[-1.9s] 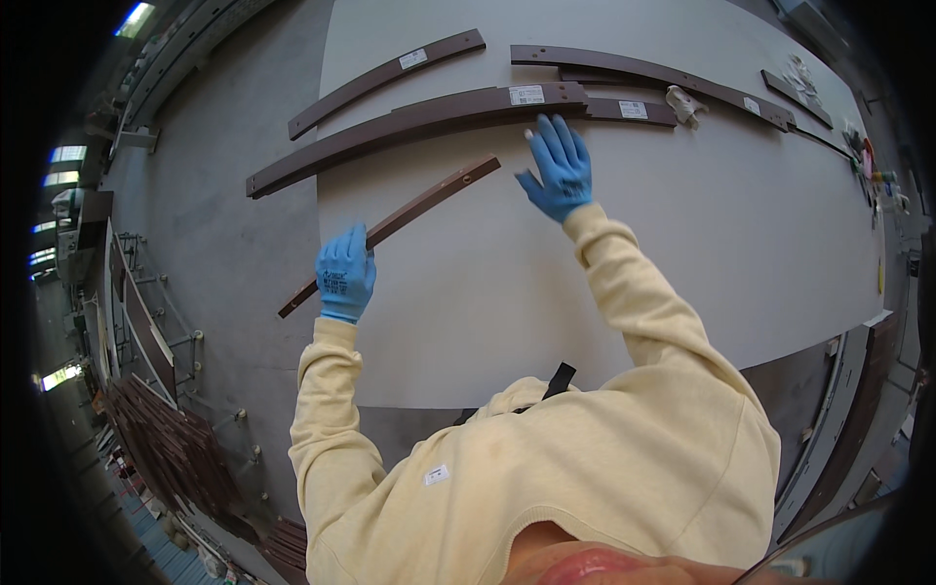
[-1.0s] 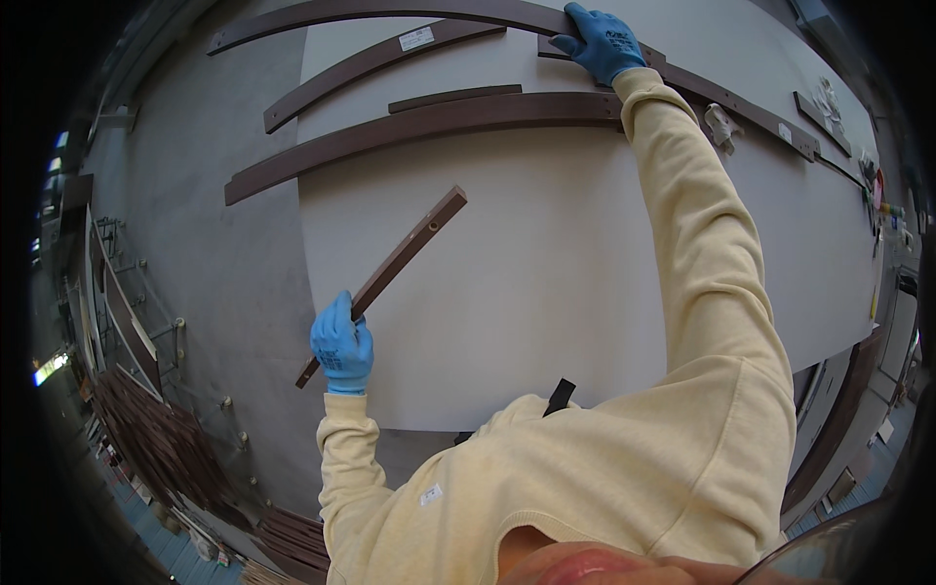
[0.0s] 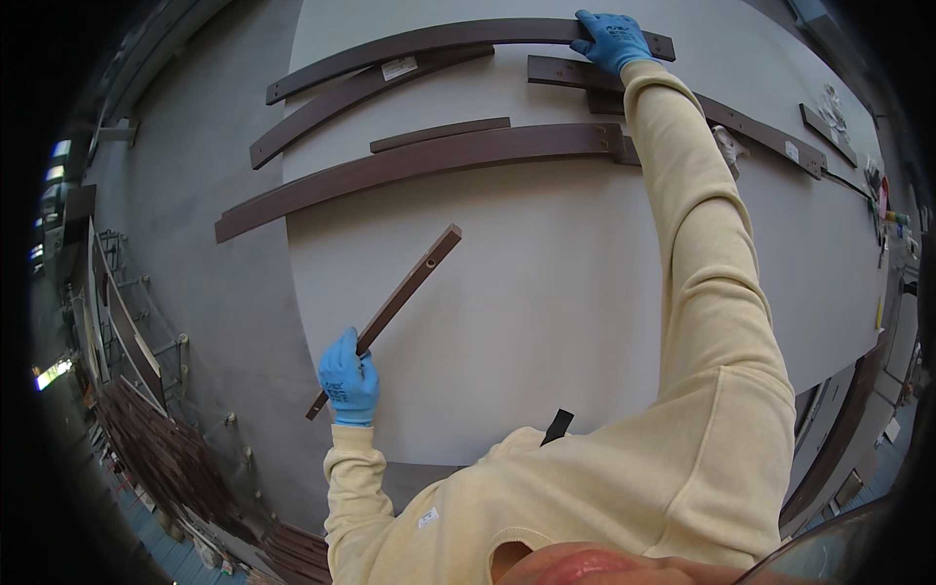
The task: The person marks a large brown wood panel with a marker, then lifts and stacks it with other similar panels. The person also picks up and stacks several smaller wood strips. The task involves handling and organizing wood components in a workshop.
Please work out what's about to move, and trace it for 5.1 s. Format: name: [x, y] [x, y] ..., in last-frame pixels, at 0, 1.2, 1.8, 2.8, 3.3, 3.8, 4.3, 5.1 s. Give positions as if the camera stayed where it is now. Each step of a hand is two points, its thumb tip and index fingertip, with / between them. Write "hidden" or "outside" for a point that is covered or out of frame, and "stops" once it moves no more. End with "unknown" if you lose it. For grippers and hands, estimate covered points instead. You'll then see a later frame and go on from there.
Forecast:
short brown wood strip with drilled holes: [382, 319] [319, 464] [283, 495] [292, 564] [249, 549] [239, 555] [224, 559] [218, 549]
long brown wood strip with label: [475, 31] [435, 36] [435, 36] hidden hidden hidden hidden hidden
left hand: [361, 351]/[352, 331] [331, 463]/[313, 451] [298, 511]/[298, 491] [289, 567]/[289, 560] [249, 552]/[248, 547] [241, 567]/[241, 561] [235, 580]/[231, 574] [220, 556]/[220, 549]
right hand: [575, 39]/[579, 13] [410, 453]/[386, 422] [361, 519]/[342, 498] [294, 555]/[302, 548] [250, 545]/[257, 543] [231, 538]/[237, 538] [215, 541]/[220, 541] [216, 547]/[218, 544]

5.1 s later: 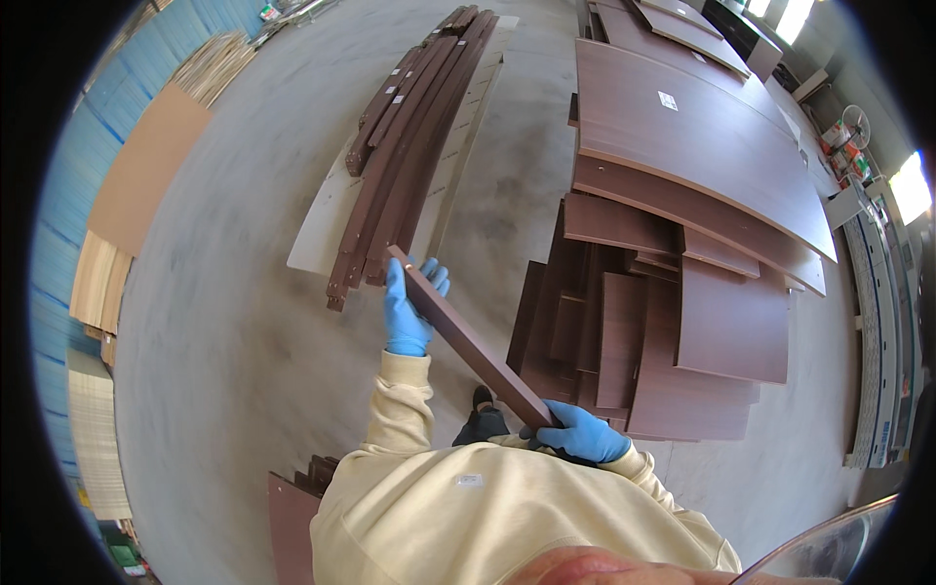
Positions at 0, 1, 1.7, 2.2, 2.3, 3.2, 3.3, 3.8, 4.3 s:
short brown wood strip with drilled holes: [465, 341] [278, 271] [187, 262] [194, 211] [191, 201] [257, 92] [269, 80] [311, 53] [373, 8]
left hand: [392, 265]/[413, 258] [284, 261]/[292, 262] [191, 253]/[200, 257] [195, 195]/[200, 198] [192, 186]/[196, 189] [259, 82]/[261, 85] [272, 71]/[274, 74] [313, 43]/[314, 47] [379, 3]/[384, 7]
right hand: [540, 434]/[527, 418] [291, 304]/[306, 290] [197, 279]/[211, 276] [199, 170]/[207, 165] [193, 127]/[201, 117] [219, 33]/[222, 26] [232, 23]/[235, 17] outside [403, 20]/[408, 25]

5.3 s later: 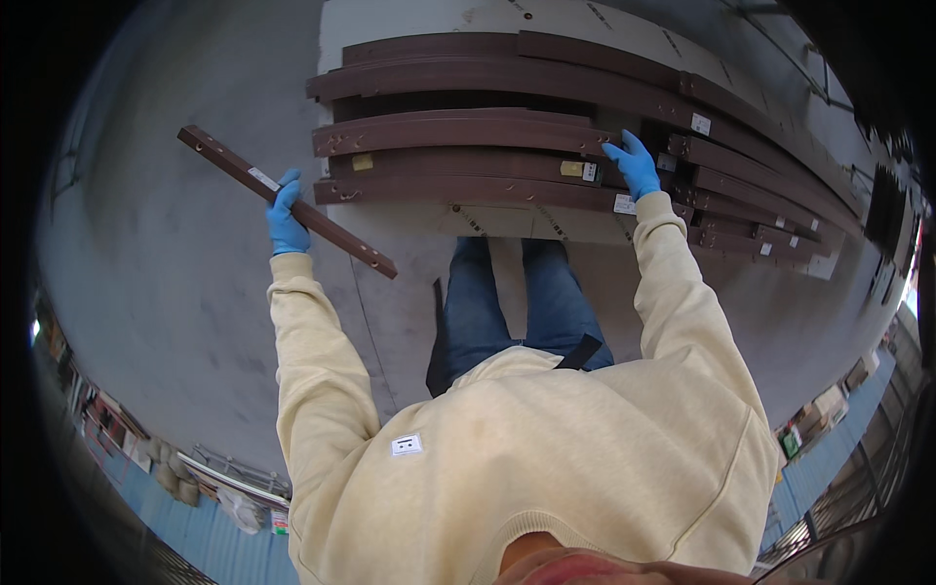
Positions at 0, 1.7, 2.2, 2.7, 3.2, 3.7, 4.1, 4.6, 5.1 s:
short brown wood strip with drilled holes: [285, 200] [313, 205] [319, 178] [318, 160] [293, 167] [294, 166] [386, 214] [423, 191] [421, 189]
medium brown wood slat with end holes: [465, 132] [494, 177] [478, 159] [462, 159] [439, 151] [424, 140] [418, 140] [429, 154] [429, 154]
short brown wood slat with white label: hidden [434, 143] [434, 143] [434, 143] [434, 143] [434, 143] [422, 142] [406, 140] [406, 134]
left hand: [294, 186]/[292, 171] [330, 195]/[322, 189] [336, 164]/[327, 165] [342, 160]/[328, 161] [300, 150]/[303, 149] [299, 151]/[305, 145] [373, 189]/[383, 183] [417, 167]/[421, 168] [420, 165]/[424, 167]
right hand: [605, 144]/[624, 129] [585, 196]/[599, 161] [547, 170]/[555, 153] [544, 179]/[533, 130] [520, 160]/[516, 133] [482, 142]/[466, 112] [455, 147]/[462, 117] [432, 125]/[470, 128] [430, 125]/[471, 125]

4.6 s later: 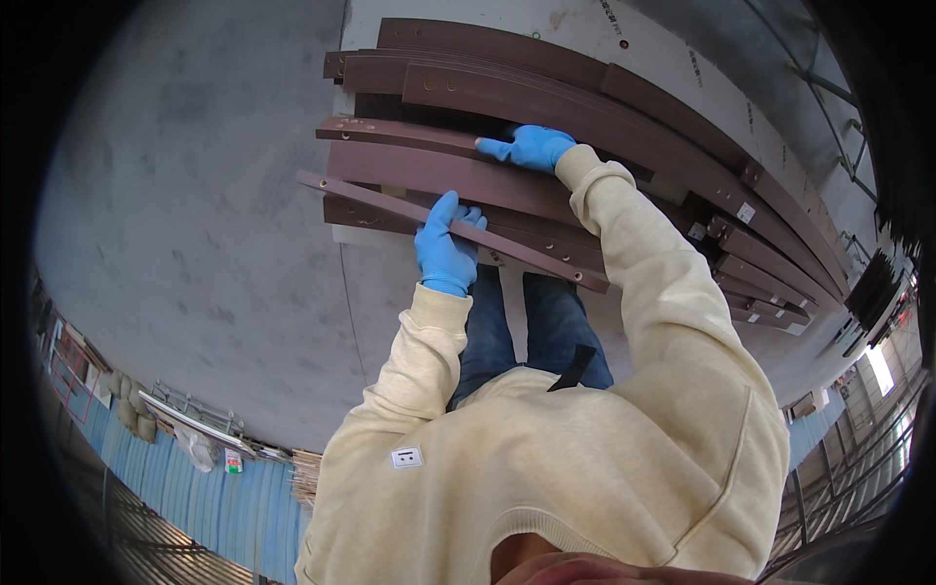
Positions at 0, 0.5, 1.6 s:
right hand: [476, 148]/[513, 148] [473, 146]/[514, 145] [480, 160]/[490, 155]

